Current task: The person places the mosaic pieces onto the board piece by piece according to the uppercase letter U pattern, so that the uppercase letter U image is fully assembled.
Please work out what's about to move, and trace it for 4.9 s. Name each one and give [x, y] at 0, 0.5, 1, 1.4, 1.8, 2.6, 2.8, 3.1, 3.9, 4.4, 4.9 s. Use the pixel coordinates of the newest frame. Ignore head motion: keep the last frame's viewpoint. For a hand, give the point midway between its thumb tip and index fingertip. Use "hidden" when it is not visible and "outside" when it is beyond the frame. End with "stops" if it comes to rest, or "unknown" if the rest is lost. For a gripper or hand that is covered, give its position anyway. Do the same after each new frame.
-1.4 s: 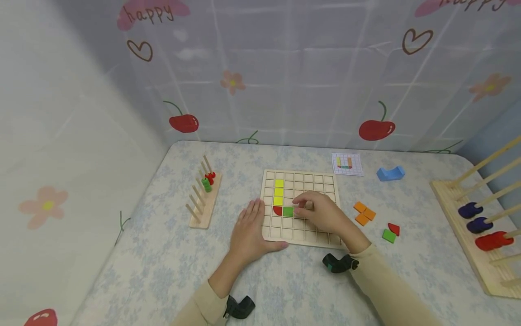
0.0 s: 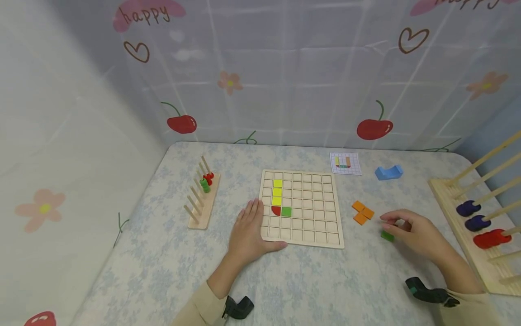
green square tile: [388, 235] [387, 234] [387, 234] [376, 225] [351, 215] [303, 206] [301, 206] [299, 209] [297, 210] stops
right hand: [383, 221] [384, 231] [383, 234] [373, 225] [350, 215] [303, 207] [299, 207] [297, 209] [296, 211] [297, 214] [316, 211]

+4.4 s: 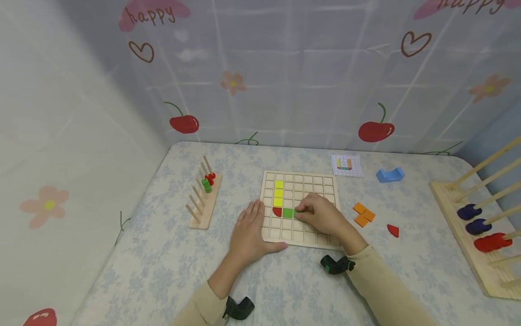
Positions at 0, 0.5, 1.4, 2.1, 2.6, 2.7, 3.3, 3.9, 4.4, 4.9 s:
red quarter-circle tile: [393, 230] [393, 230] hidden [393, 229] [391, 228] [391, 227] [384, 221] [336, 209] [311, 209] [309, 211]
right hand: [298, 215] [317, 212] [386, 224] [394, 231] [392, 226] [392, 227] [383, 222] [335, 211] [311, 210] [309, 212]

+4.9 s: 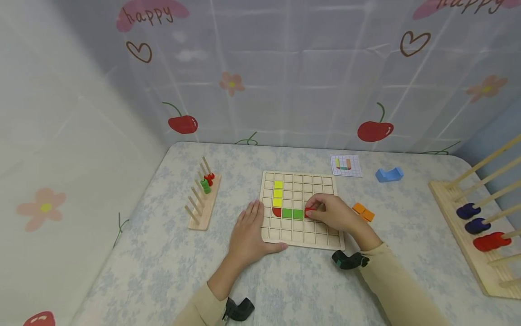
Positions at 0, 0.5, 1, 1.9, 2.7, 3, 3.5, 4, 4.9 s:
orange square tile: [359, 208] [359, 208] [359, 208] [359, 208] [359, 208] [359, 208] [359, 208] [358, 208] [346, 202]
right hand: [309, 212] [308, 213] [308, 215] [328, 206] [362, 204] [362, 204] [360, 206] [359, 207] [345, 201]

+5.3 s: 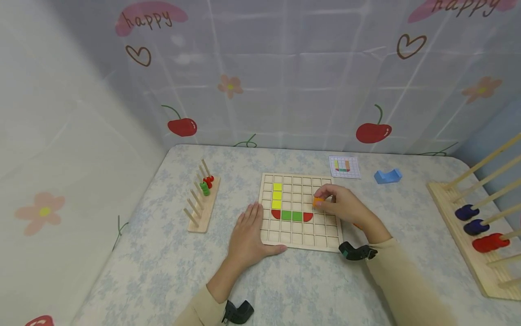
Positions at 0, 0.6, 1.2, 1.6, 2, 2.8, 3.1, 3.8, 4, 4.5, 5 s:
orange square tile: [318, 202] [310, 204] stops
right hand: [317, 201] [309, 203] [308, 205] [307, 206] [307, 207] [323, 204] [347, 205] [369, 211] [369, 212] [369, 216] [366, 212]

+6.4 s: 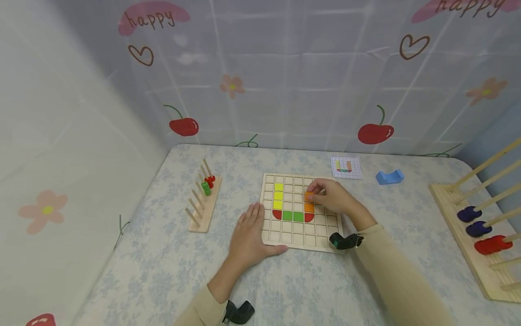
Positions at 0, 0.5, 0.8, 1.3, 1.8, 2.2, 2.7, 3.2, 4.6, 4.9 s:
orange square tile: [361, 225] [361, 225] [361, 225] [361, 225] [361, 225] [361, 225] [361, 225] [361, 225] [350, 202] [340, 189]
right hand: [309, 195] [309, 196] [309, 197] [309, 198] [314, 197] [337, 202] [361, 213] [362, 218] [351, 202] [340, 189]

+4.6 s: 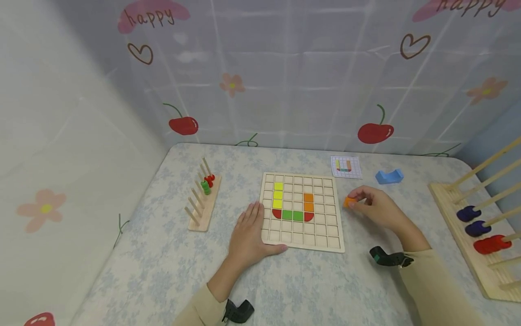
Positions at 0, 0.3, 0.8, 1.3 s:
orange square tile: [350, 202] [340, 189] [314, 185] [308, 187]
right hand: [350, 202] [340, 189] [315, 184] [310, 186]

